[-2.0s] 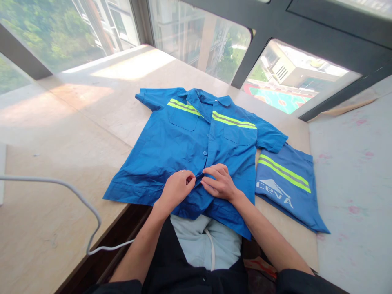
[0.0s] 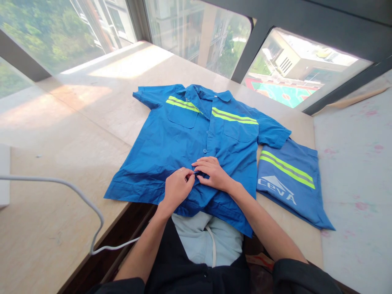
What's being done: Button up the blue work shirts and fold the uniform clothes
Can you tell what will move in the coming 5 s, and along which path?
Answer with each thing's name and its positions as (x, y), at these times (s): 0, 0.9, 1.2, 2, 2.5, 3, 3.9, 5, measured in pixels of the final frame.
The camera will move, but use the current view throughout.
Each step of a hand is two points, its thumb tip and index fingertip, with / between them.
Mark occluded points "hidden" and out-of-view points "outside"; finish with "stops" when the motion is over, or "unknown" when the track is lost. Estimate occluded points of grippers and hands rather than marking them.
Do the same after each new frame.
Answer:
left hand: (192, 175)/(194, 177) (193, 174)/(195, 174) (193, 174)/(195, 174) (193, 179)/(196, 179) (195, 176)/(195, 177) (195, 174)/(196, 176) (193, 172)/(194, 170) (186, 180)/(188, 174)

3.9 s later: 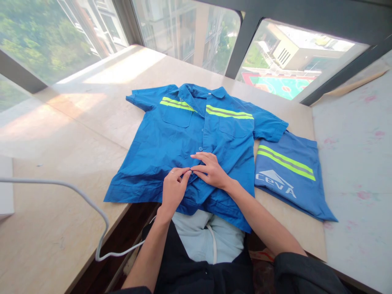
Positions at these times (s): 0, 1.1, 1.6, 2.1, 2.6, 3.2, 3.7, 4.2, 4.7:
left hand: (189, 171)/(191, 170) (184, 180)/(185, 174) (197, 164)/(200, 159) (202, 164)/(200, 161) (207, 152)/(206, 150) (195, 149)/(199, 146) (197, 148)/(201, 150) (199, 146)/(200, 145) (199, 144)/(200, 145)
right hand: (194, 171)/(191, 171) (193, 173)/(193, 174) (202, 154)/(194, 151) (210, 155)/(207, 157) (214, 151)/(209, 152) (205, 149)/(204, 149) (205, 148)/(205, 149) (199, 147)/(199, 149) (202, 149)/(199, 146)

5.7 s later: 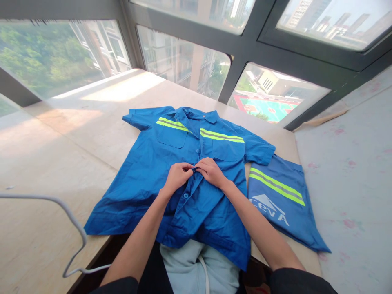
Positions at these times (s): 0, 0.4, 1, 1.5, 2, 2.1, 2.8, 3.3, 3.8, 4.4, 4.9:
right hand: (196, 169)/(193, 168) (197, 169)/(194, 167) (196, 172)/(194, 172) (195, 173)/(197, 177) (194, 173)/(194, 175) (194, 174)/(193, 174) (194, 177)/(194, 178) (196, 173)/(192, 172) (196, 171)/(192, 171) (195, 172)/(192, 171) (193, 173)/(193, 171)

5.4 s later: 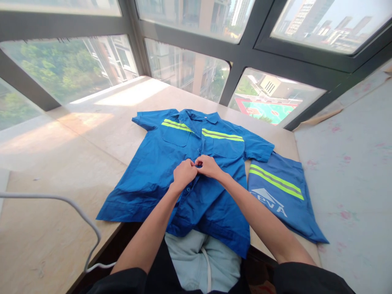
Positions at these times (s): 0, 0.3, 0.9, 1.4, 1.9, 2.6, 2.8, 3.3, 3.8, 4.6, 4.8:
left hand: (191, 168)/(194, 167) (190, 169)/(191, 165) (191, 176)/(188, 180) (172, 212)/(173, 221) (195, 162)/(195, 164) (196, 150)/(199, 150) (195, 149)/(198, 150) (200, 146)/(197, 144) (201, 146)/(197, 144) (198, 151)/(201, 147) (197, 151)/(200, 147)
right hand: (195, 169)/(195, 167) (195, 167)/(195, 164) (199, 159)/(194, 156) (200, 150)/(199, 153) (205, 150)/(203, 153) (201, 149)/(199, 149) stops

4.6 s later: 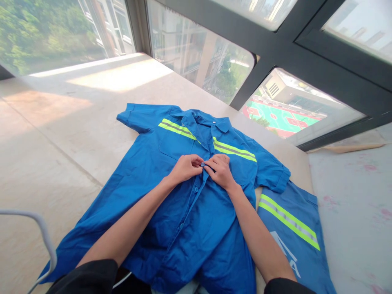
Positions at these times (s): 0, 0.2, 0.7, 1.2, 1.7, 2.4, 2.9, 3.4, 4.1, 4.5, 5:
left hand: (201, 170)/(205, 164) (200, 169)/(205, 165) (200, 168)/(204, 166) (202, 168)/(204, 166) (202, 165)/(204, 163) (203, 163)/(198, 159) (203, 164)/(203, 167) (202, 162)/(204, 165) (204, 161)/(205, 164) (204, 169)/(205, 167) (201, 169)/(205, 167)

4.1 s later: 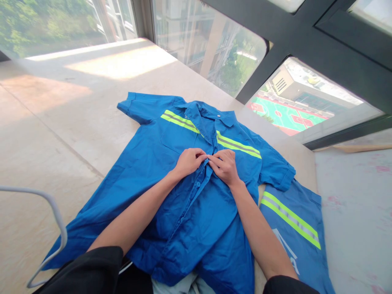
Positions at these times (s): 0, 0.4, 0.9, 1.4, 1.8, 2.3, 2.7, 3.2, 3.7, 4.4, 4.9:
left hand: (207, 156)/(207, 159) (207, 164)/(208, 161) (204, 163)/(207, 162) (203, 162)/(208, 161) (203, 161)/(208, 161) (204, 163)/(208, 162) (204, 162)/(208, 159) (203, 161)/(207, 156) (203, 160)/(207, 157) (204, 158)/(206, 158) (211, 150)/(207, 148)
right hand: (210, 160)/(206, 158) (208, 160)/(205, 158) (208, 159)/(206, 160) (210, 158)/(207, 161) (209, 158)/(207, 159) (209, 158)/(208, 159) (211, 158)/(210, 159) (206, 162)/(207, 161) (207, 163)/(207, 162) (213, 157)/(212, 152) (217, 155)/(212, 148)

